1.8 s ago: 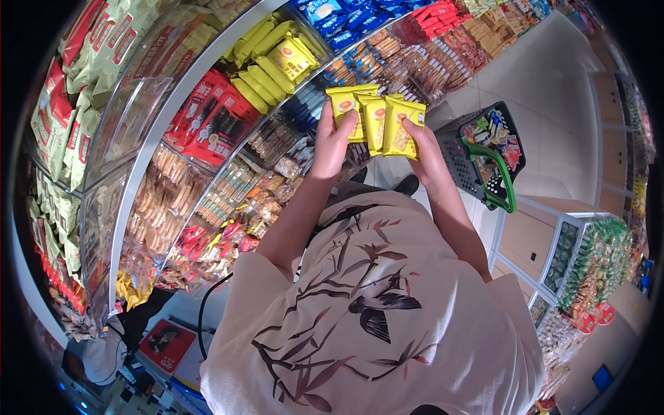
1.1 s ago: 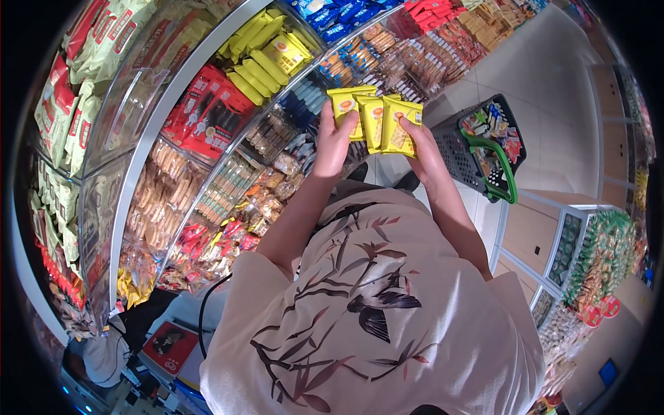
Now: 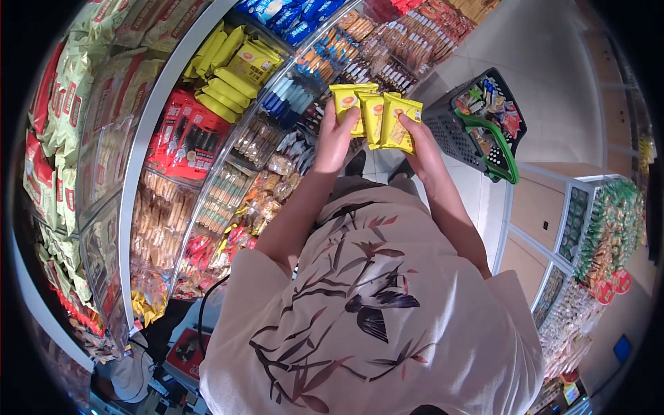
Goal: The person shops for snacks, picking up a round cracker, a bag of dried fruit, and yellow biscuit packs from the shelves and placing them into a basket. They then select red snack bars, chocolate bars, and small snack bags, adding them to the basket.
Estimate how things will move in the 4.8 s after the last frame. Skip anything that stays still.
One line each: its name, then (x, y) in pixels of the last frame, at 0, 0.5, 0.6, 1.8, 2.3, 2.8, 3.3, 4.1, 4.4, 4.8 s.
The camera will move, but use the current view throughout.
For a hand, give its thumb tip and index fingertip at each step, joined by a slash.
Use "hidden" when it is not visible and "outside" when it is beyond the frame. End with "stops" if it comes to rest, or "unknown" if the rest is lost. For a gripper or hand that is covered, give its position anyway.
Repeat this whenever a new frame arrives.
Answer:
yellow biscuit packs: (376, 116) (371, 97) (371, 97) (352, 105) (359, 119) (353, 127) (362, 136) (373, 142) stops
left hand: (355, 110)/(354, 98) (357, 97)/(354, 87) (356, 96)/(354, 86) (330, 100)/(339, 94) (356, 111)/(361, 99) (328, 107)/(365, 105) (322, 104)/(380, 110) (354, 130)/(379, 122) (355, 130)/(378, 124) (352, 123)/(371, 116)
right hand: (403, 116)/(390, 113) (441, 94)/(420, 87) (434, 93)/(414, 87) (442, 93)/(426, 88) (378, 121)/(379, 103) (368, 134)/(369, 110) (373, 130)/(379, 110) (402, 125)/(393, 115) (402, 125)/(392, 119) (388, 136)/(381, 124)

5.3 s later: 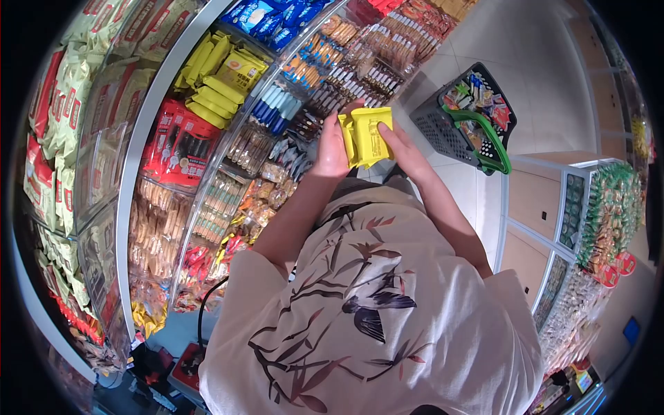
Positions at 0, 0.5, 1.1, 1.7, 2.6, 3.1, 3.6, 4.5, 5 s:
yellow biscuit packs: (365, 136) (364, 133) (366, 111) (478, 146) (489, 128) (485, 117) (479, 134) (473, 116) (447, 74)
left hand: (336, 111)/(365, 103) (350, 107)/(366, 102) (350, 100)/(368, 98) (461, 131)/(460, 129) (501, 120)/(500, 121) stops
right hand: (382, 124)/(374, 119) (351, 141)/(369, 109) (364, 104)/(372, 87) (485, 144)/(477, 138) (488, 125)/(493, 125) (486, 112)/(483, 115) (482, 136)/(478, 130) (477, 127)/(479, 126) (501, 140)/(497, 138)

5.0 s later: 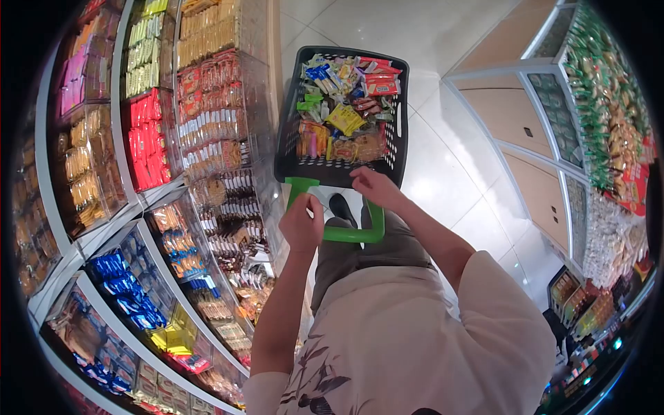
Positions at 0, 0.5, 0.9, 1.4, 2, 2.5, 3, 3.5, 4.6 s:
black shopping basket with green handle: (343, 119) (345, 115) (354, 90) (361, 50) (346, 1) outside outside outside outside
left hand: (313, 199)/(314, 203) (326, 189)/(319, 191) (338, 141)/(326, 145) (352, 72)/(342, 83) outside/(354, 8) outside outside unknown
right hand: (356, 185)/(355, 177) (345, 205)/(350, 204) (355, 159)/(362, 159) (376, 83)/(382, 84) outside outside outside unknown

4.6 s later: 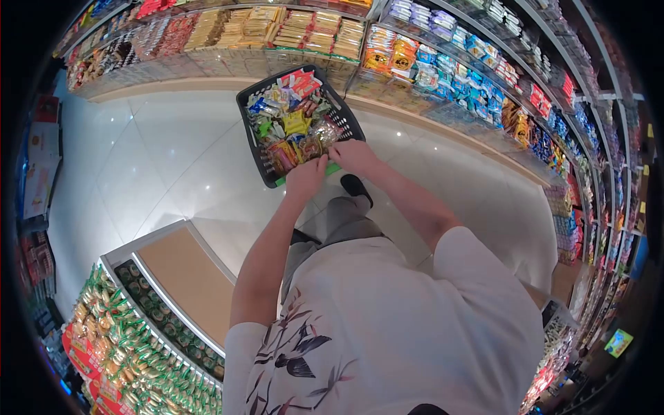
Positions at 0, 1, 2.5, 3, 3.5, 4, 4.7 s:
black shopping basket with green handle: (298, 124) (402, 135) (462, 117) (479, 124) (502, 144) (519, 156) (535, 179)
left hand: (323, 158)/(318, 164) (424, 155)/(415, 162) (479, 145)/(473, 149) (495, 151)/(491, 157) (511, 161)/(504, 165) (522, 173)/(513, 175) (536, 199)/(530, 200)
right hand: (330, 149)/(339, 155) (423, 148)/(426, 148) (479, 140)/(477, 139) (496, 148)/(494, 147) (511, 156)/(507, 155) (523, 170)/(519, 169) (537, 198)/(532, 196)

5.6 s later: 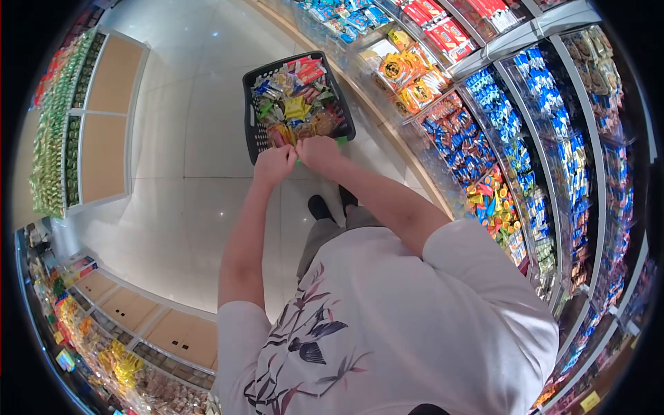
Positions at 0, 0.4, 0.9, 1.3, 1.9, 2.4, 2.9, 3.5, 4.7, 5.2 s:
black shopping basket with green handle: (297, 108) (305, 112) (318, 120) (337, 138) (363, 159) (388, 187) (387, 186) (405, 211) stops
left hand: (293, 150)/(288, 156) (318, 160)/(312, 165) (363, 168)/(358, 174) (403, 193)/(397, 198) (423, 235)/(415, 235) (437, 257)/(425, 256) (456, 246)/(434, 238) (473, 258)/(456, 259) (434, 272)/(443, 263) (414, 268)/(423, 263)
right hand: (299, 145)/(309, 155) (326, 157)/(330, 155) (363, 160)/(372, 163) (402, 186)/(407, 188) (425, 230)/(427, 228) (464, 254)/(466, 244) (510, 257)/(504, 255) (524, 237)/(532, 228) (440, 306)/(438, 302) (432, 232)/(433, 225)

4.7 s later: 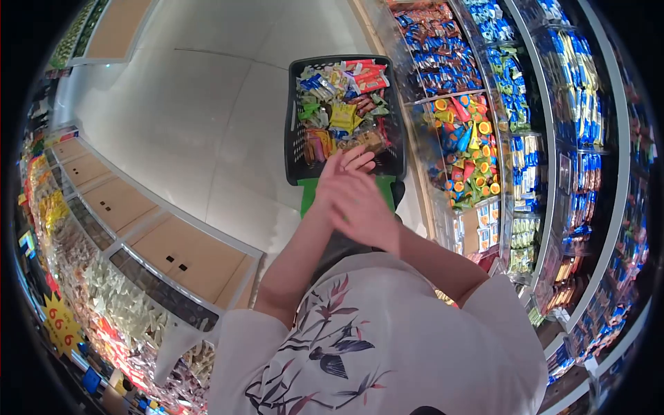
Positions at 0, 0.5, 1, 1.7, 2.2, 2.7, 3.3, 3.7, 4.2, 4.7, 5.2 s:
black shopping basket with green handle: (344, 122) (344, 122) (344, 122) (344, 122) (344, 122) (344, 122) (344, 122) (344, 122) (338, 108) (332, 71) (326, 35)
red snack packs: (367, 77) (367, 77) (370, 69) (378, 69) (413, 124) (431, 176) (406, 210) (350, 197) (345, 169) (339, 90) (332, 5)
left hand: (340, 151)/(364, 149) (310, 137)/(329, 140) (359, 67)/(353, 55) (371, 80)/(361, 73) (396, 147)/(394, 116) (405, 170)/(407, 152) (397, 188)/(400, 178) (328, 169)/(345, 180) (334, 158)/(350, 165) (335, 85)/(350, 96) (325, 12)/(338, 25)
right hand: (329, 211)/(325, 194) (365, 119)/(370, 114) (368, 83)/(367, 88) (373, 77)/(371, 83) (396, 141)/(411, 126) (419, 178)/(432, 164) (397, 209)/(420, 184) (366, 183)/(398, 168) (356, 147)/(391, 123) (349, 75)/(381, 49) (337, 2)/outside

